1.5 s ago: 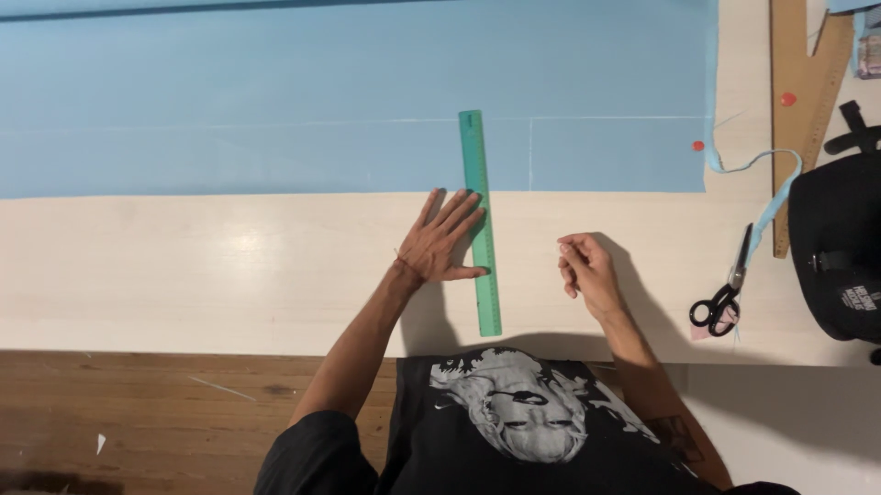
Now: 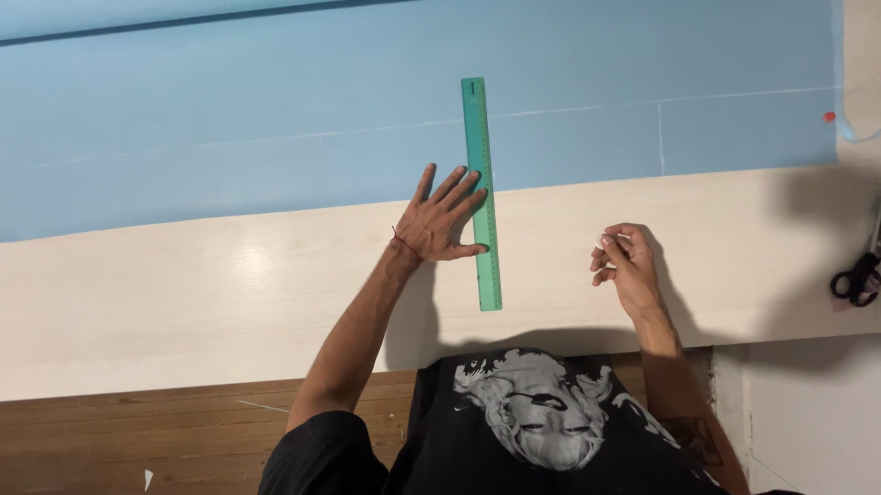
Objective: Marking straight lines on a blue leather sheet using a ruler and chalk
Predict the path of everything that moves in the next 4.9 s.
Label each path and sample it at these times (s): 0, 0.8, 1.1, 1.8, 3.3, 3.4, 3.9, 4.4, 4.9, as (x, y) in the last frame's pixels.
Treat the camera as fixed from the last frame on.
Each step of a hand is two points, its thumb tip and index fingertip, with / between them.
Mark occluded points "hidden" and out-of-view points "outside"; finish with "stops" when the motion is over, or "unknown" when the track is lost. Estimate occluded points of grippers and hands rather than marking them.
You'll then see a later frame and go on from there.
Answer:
green plastic ruler: (482, 194) (482, 192) (483, 193) (483, 192) (443, 197) (440, 194) (441, 191) (452, 192) (449, 193)
white tailor's chalk: (600, 245) (571, 196) (530, 144) (492, 107) (538, 254) (542, 246) (535, 229) (529, 219) (528, 220)
left hand: (490, 251)/(487, 190) (492, 249)/(489, 189) (492, 250)/(489, 190) (489, 252)/(486, 188) (476, 224)/(437, 192) (474, 225)/(437, 192) (418, 234)/(389, 195) (399, 245)/(377, 210) (399, 243)/(374, 210)
right hand: (605, 237)/(609, 231) (572, 196)/(571, 191) (530, 140)/(531, 136) (496, 107)/(498, 108) (533, 257)/(538, 254) (537, 247)/(543, 244) (528, 231)/(535, 229) (521, 219)/(528, 216) (521, 219)/(527, 217)

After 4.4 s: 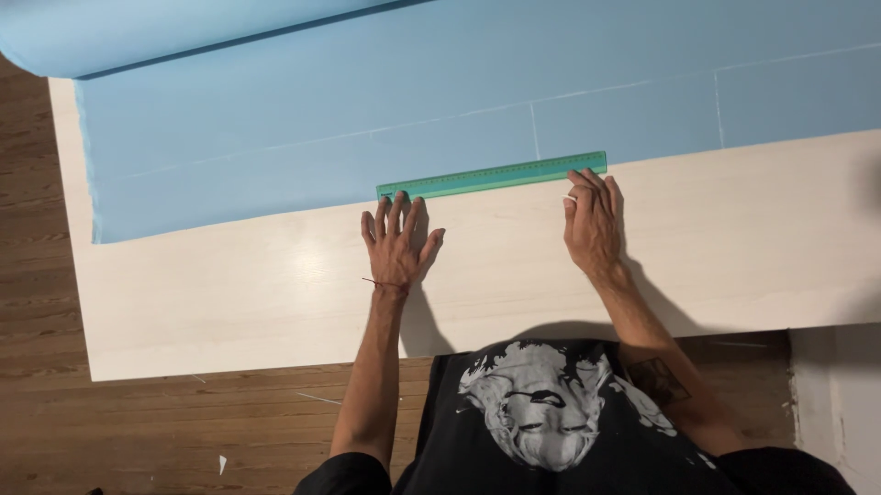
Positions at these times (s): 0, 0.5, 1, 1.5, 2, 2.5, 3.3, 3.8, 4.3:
green plastic ruler: (491, 177) (489, 178) (488, 179) (487, 175) (485, 177) (480, 177) (467, 180) stops
white tailor's chalk: (570, 199) (569, 200) (569, 199) (568, 197) (573, 193) (387, 179) stops
left hand: (442, 232)/(420, 199) (441, 229)/(417, 198) (441, 230)/(417, 199) (440, 231)/(417, 199) (440, 235)/(416, 199) (438, 248)/(415, 201) stops
right hand: (562, 199)/(569, 197) (562, 200)/(568, 198) (562, 200)/(568, 198) (560, 200)/(567, 197) (566, 192)/(571, 189) (386, 177)/(390, 170) (380, 177)/(384, 171) stops

